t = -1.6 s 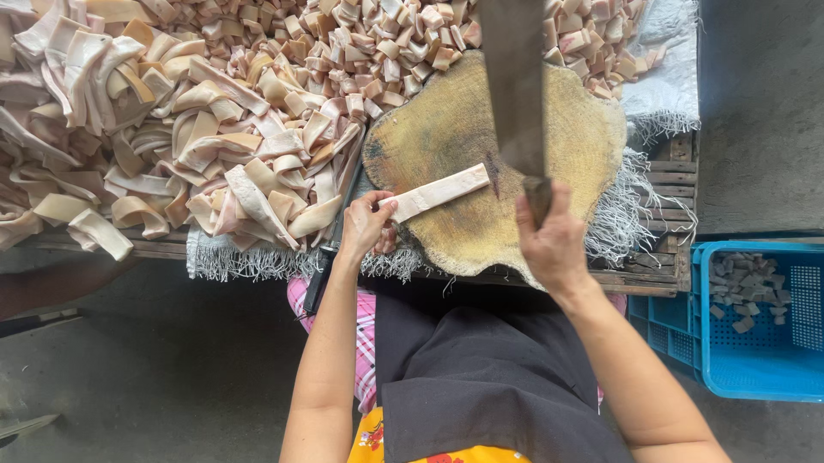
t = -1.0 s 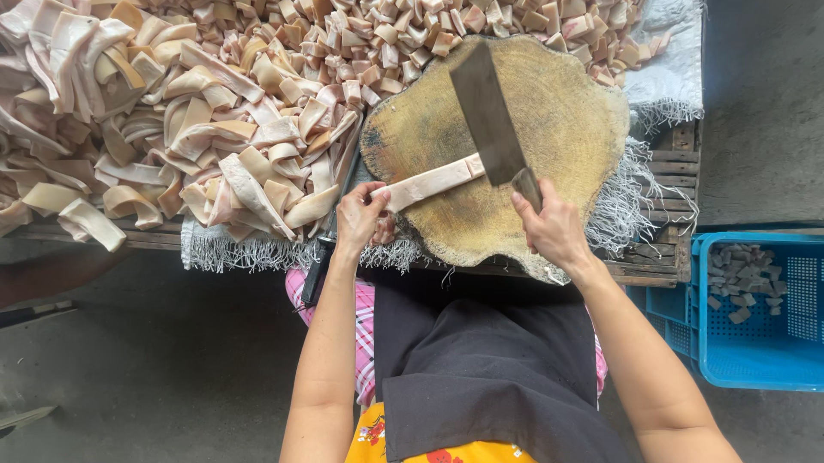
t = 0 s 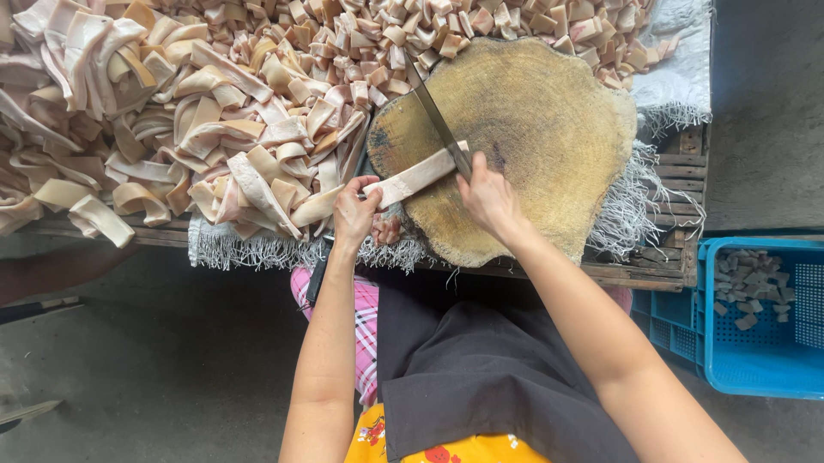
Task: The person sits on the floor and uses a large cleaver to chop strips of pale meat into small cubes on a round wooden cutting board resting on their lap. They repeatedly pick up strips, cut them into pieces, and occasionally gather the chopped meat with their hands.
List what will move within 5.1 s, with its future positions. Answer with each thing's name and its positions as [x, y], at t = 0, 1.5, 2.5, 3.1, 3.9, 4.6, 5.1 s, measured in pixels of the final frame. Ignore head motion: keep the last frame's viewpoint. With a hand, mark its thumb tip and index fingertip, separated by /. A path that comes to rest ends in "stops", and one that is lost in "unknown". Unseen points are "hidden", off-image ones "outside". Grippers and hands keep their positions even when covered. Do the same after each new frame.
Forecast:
large cleaver: [438, 118] [441, 115] [478, 79] [472, 77] [434, 98] [410, 149] [491, 123]
flat pale meat strip: [415, 177] [421, 168] [419, 167] [424, 162] [427, 164] hidden hidden
long pale meat strip: [260, 193] [260, 193] [260, 193] [260, 193] [260, 193] [257, 176] [247, 179]
left hand: [378, 190]/[375, 181] [391, 174]/[387, 166] [403, 171]/[399, 164] [412, 165]/[409, 156] [396, 165]/[397, 155] [290, 199]/[259, 194] [273, 197]/[274, 200]
right hand: [465, 177]/[476, 172] [471, 188]/[486, 177] [487, 171]/[495, 167] [486, 167]/[500, 162] [465, 194]/[478, 179] [453, 216]/[465, 207] [508, 192]/[526, 188]

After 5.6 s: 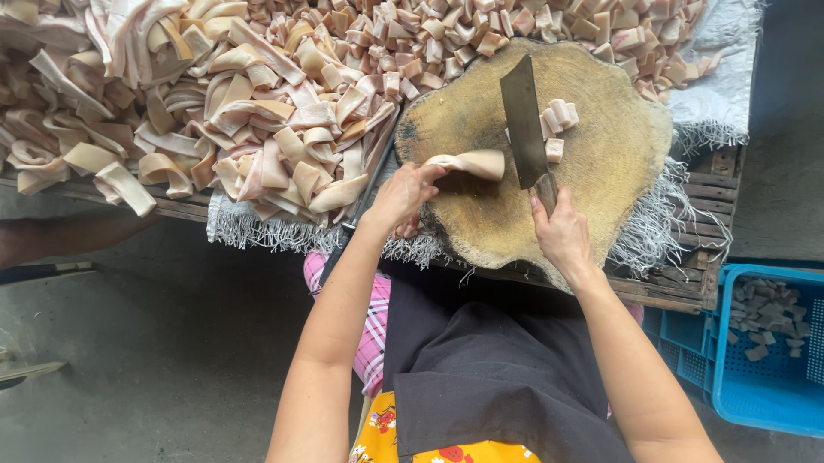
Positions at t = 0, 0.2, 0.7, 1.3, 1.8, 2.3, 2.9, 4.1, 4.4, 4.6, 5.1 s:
large cleaver: [525, 126] [523, 125] [508, 123] [489, 127] [478, 126] [471, 135] [461, 138] [505, 87] [492, 119] [519, 80] [489, 87]
long pale meat strip: [463, 163] [448, 158] [450, 165] [443, 173] [445, 170] [443, 174] [445, 175] [460, 163] [455, 163] [458, 159] [451, 164]
left hand: [437, 192]/[443, 168] [421, 173]/[425, 164] [418, 171]/[407, 161] [414, 185]/[405, 177] [422, 183]/[413, 174] [429, 181]/[420, 171] [434, 180]/[425, 170] [444, 168]/[438, 160] [440, 165]/[437, 163] [441, 163]/[440, 158] [438, 161]/[436, 151]
right hand: [534, 198]/[552, 194] [534, 195]/[553, 194] [529, 194]/[543, 191] [515, 196]/[525, 198] [505, 201]/[516, 203] [493, 203]/[510, 198] [489, 207]/[503, 205] [513, 185]/[527, 176] [514, 196]/[526, 193] [517, 175]/[530, 173] [511, 191]/[525, 182]

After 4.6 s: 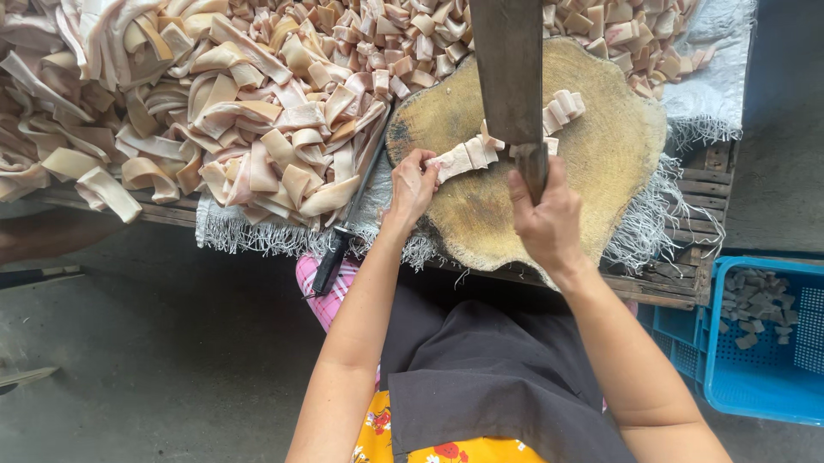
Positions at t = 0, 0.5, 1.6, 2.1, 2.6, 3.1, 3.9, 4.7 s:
large cleaver: [512, 80] [482, 87] [479, 142] [503, 135] [482, 127] [470, 127] [464, 136] [444, 132]
curved pale meat strip: [330, 197] [330, 197] [336, 189] [457, 151] [452, 160] [453, 162] [447, 168] [442, 170]
left hand: [435, 163]/[434, 159] [432, 161]/[430, 151] [333, 189]/[329, 175] [439, 158]/[426, 153] [431, 167]/[421, 159] [441, 168]/[433, 161] [439, 168]/[434, 163] [445, 172]/[439, 164]
right hand: [511, 176]/[524, 174] [506, 192]/[519, 183] [509, 217]/[524, 212] [520, 206]/[533, 204] [501, 196]/[518, 192] [491, 197]/[511, 192] [490, 208]/[507, 207] [468, 202]/[487, 196]

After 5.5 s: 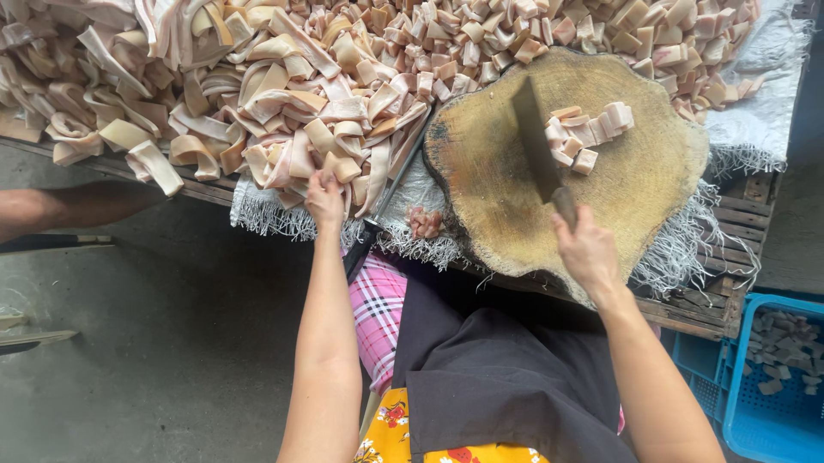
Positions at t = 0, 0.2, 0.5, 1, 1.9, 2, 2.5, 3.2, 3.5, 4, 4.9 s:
large cleaver: [536, 141] [565, 142] [552, 141] [528, 100] [508, 142] [531, 139] [537, 88] [496, 132] [515, 146] [554, 141] [551, 141]
short pale meat strip: [341, 168] [351, 149] [485, 169] [491, 169] [478, 168] [478, 168] [491, 166] hidden hidden hidden hidden
tan meat strip: [321, 139] [321, 139] [321, 139] [321, 139] [321, 139] [321, 139] [321, 139] [321, 139] [336, 144] [342, 148] [491, 161]
left hand: [329, 174]/[322, 167] [351, 163]/[357, 153] [478, 166]/[470, 160] [468, 164]/[464, 163] [465, 159]/[469, 150] [462, 167]/[482, 144] [483, 181]/[472, 152] [343, 172]/[330, 163] [354, 168]/[334, 168] [338, 150]/[333, 152] [465, 179]/[449, 160]
right hand: [556, 218]/[569, 221] [573, 217]/[588, 220] [565, 218]/[578, 216] [534, 198]/[548, 193] [534, 214]/[548, 215] [543, 209]/[558, 207] [537, 197]/[549, 198] [523, 218]/[537, 213] [540, 219]/[556, 216] [564, 213]/[583, 213] [559, 214]/[575, 216]

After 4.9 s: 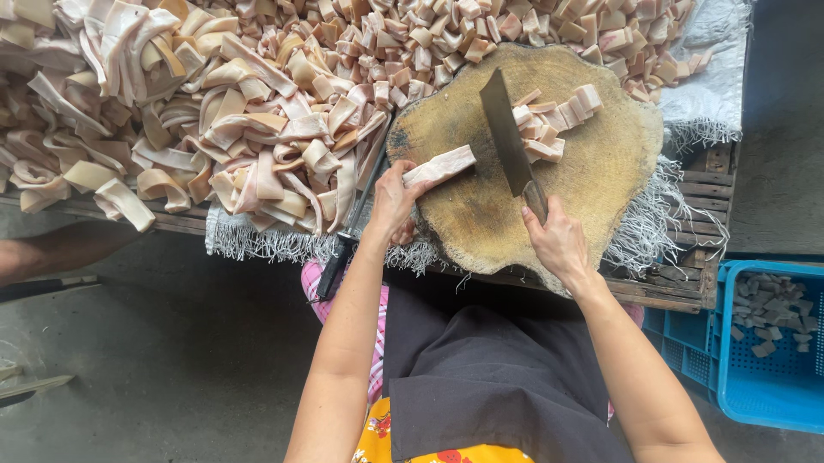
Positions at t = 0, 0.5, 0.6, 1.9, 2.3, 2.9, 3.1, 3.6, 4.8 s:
large cleaver: [507, 136] [466, 133] [468, 131] [471, 124] [454, 145] [441, 143] [460, 117] [457, 159] [491, 96]
pale meat strip: [321, 159] [321, 159] [321, 159] [321, 159] [321, 159] [321, 159] [321, 159] [319, 155] [456, 177]
left hand: [430, 182]/[412, 165] [420, 175]/[414, 168] [419, 175]/[415, 168] [433, 170]/[430, 162] [432, 170]/[428, 165] [433, 170]/[430, 161] [426, 171]/[421, 157] [319, 165]/[302, 149] [427, 183]/[423, 180]
right hand: [523, 208]/[540, 207] [490, 201]/[509, 196] [495, 201]/[511, 201] [500, 205]/[515, 198] [483, 214]/[500, 212] [476, 213]/[493, 209] [486, 203]/[500, 203] [496, 227]/[512, 220] [507, 201]/[522, 197]

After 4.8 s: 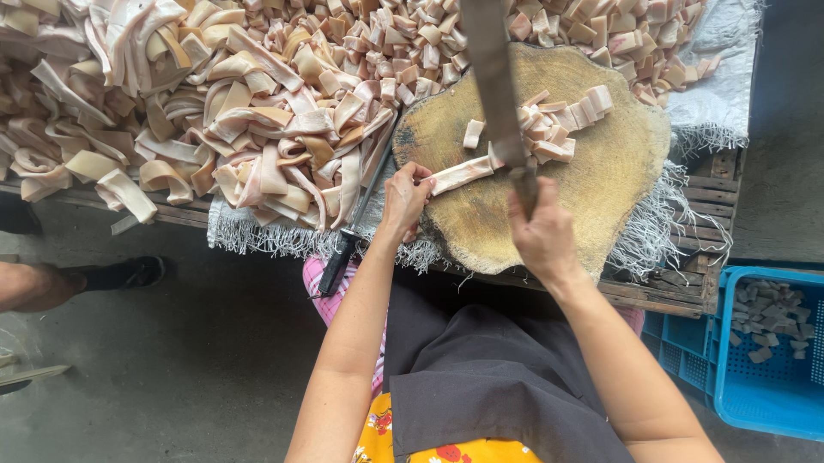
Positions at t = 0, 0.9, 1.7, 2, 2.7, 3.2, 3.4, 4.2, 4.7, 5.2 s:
large cleaver: [497, 93] [468, 115] [461, 117] [436, 161] [521, 139] [516, 126] [526, 81] [463, 131] [469, 105] [477, 88]
pale meat strip: [461, 174] [445, 176] [433, 175] hidden hidden hidden hidden hidden hidden hidden
narrow pinkish meat strip: [349, 184] [349, 184] [349, 184] [350, 176] [417, 149] [444, 168] [439, 171] [429, 179] [442, 175] [443, 176]
left hand: [432, 179]/[427, 177] [433, 175]/[433, 171] [350, 180]/[346, 169] [358, 204]/[343, 187] [420, 172]/[434, 136] [402, 185]/[404, 170] [401, 188]/[398, 180] [407, 189]/[404, 183] [420, 183]/[418, 177] [428, 181]/[427, 177]
right hand: [512, 198]/[527, 195] [499, 201]/[514, 194] [490, 215]/[505, 203] [480, 225]/[495, 217] [538, 212]/[559, 211] [532, 205]/[546, 205] [532, 182]/[546, 178] [485, 200]/[507, 195] [491, 197]/[510, 193] [496, 192]/[511, 185]

